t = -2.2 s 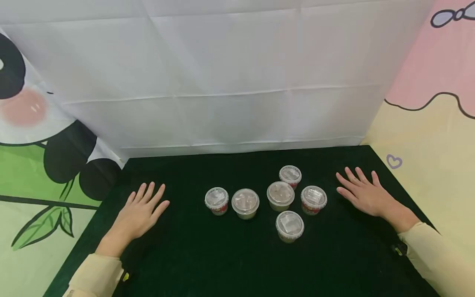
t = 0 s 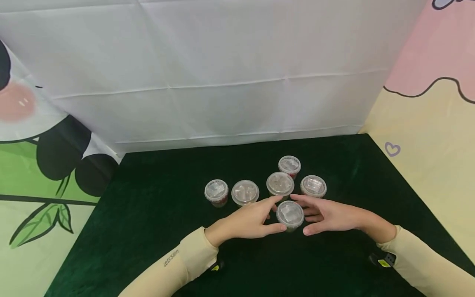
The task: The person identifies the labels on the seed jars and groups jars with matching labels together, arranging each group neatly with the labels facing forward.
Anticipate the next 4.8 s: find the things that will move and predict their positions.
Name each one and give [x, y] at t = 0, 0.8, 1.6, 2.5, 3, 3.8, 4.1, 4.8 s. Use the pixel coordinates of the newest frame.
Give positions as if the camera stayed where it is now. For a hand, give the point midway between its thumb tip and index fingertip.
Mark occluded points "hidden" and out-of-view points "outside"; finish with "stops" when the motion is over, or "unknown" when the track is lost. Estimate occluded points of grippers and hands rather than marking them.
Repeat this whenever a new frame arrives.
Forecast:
yellow-labeled seed jar: [290, 216] [290, 216] [289, 213] [274, 176] [261, 154] [251, 150] stops
left hand: [277, 210] [279, 213] [278, 212] [263, 176] [250, 155] [237, 140] [235, 140] [236, 144]
right hand: [290, 210] [289, 213] [287, 212] [274, 175] [261, 153] [253, 142] [252, 143] [249, 146]

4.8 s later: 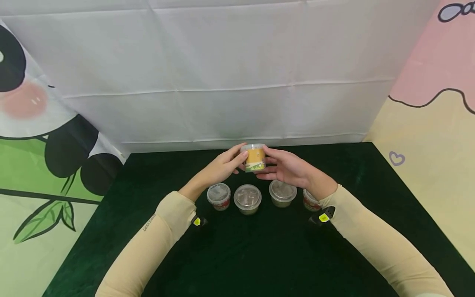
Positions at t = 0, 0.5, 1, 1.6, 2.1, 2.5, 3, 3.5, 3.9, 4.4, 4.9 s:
yellow-labeled seed jar: [255, 158] [254, 159] [253, 159] [254, 157] [252, 158] [253, 157] [252, 158] [250, 158] [248, 159] stops

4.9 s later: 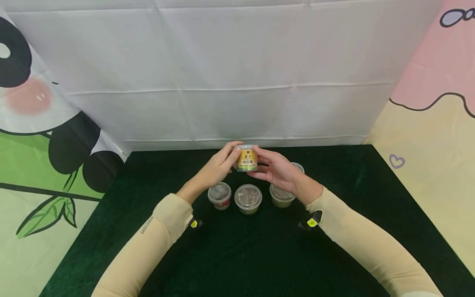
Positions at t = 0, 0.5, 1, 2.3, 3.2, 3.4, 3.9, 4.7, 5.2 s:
yellow-labeled seed jar: [246, 158] [239, 154] [221, 149] [199, 160] stops
left hand: [234, 146] [227, 142] [209, 139] [188, 156] [188, 158] [187, 158] [186, 161] [207, 193] [212, 195]
right hand: [246, 149] [237, 146] [220, 141] [203, 154] [203, 157] [203, 157] [209, 158] [220, 190] [219, 191]

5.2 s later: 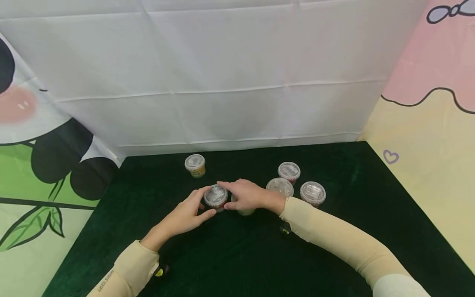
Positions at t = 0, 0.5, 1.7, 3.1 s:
red-labeled seed jar: [216, 197] [216, 198] [215, 185] [251, 173]
left hand: [208, 198] [209, 198] [206, 182] [235, 162]
right hand: [215, 194] [214, 194] [216, 179] [254, 164]

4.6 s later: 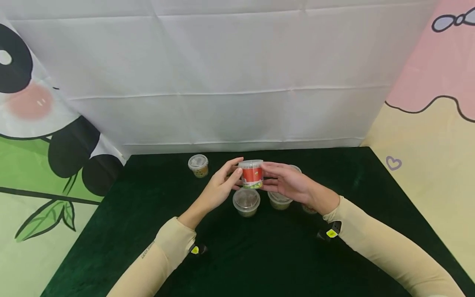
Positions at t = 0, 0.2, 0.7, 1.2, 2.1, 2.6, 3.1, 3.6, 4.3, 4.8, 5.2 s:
right hand: [254, 165] [255, 165] [255, 165] [253, 165] [249, 167] [247, 165] [248, 165] [246, 163] stops

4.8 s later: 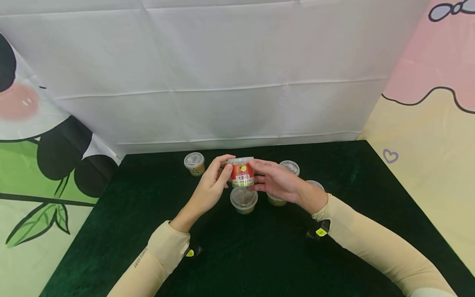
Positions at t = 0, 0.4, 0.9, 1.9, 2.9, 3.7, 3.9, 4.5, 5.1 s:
red-labeled seed jar: [241, 172] [241, 171] [241, 172] [232, 175] [219, 178] [201, 186] [196, 188] [188, 195] [185, 198]
left hand: [226, 162] [226, 162] [226, 162] [218, 165] [205, 168] [185, 182] [180, 187] [174, 192] [171, 195]
right hand: [241, 163] [240, 163] [241, 164] [232, 166] [220, 169] [201, 176] [194, 181] [188, 189] [186, 190]

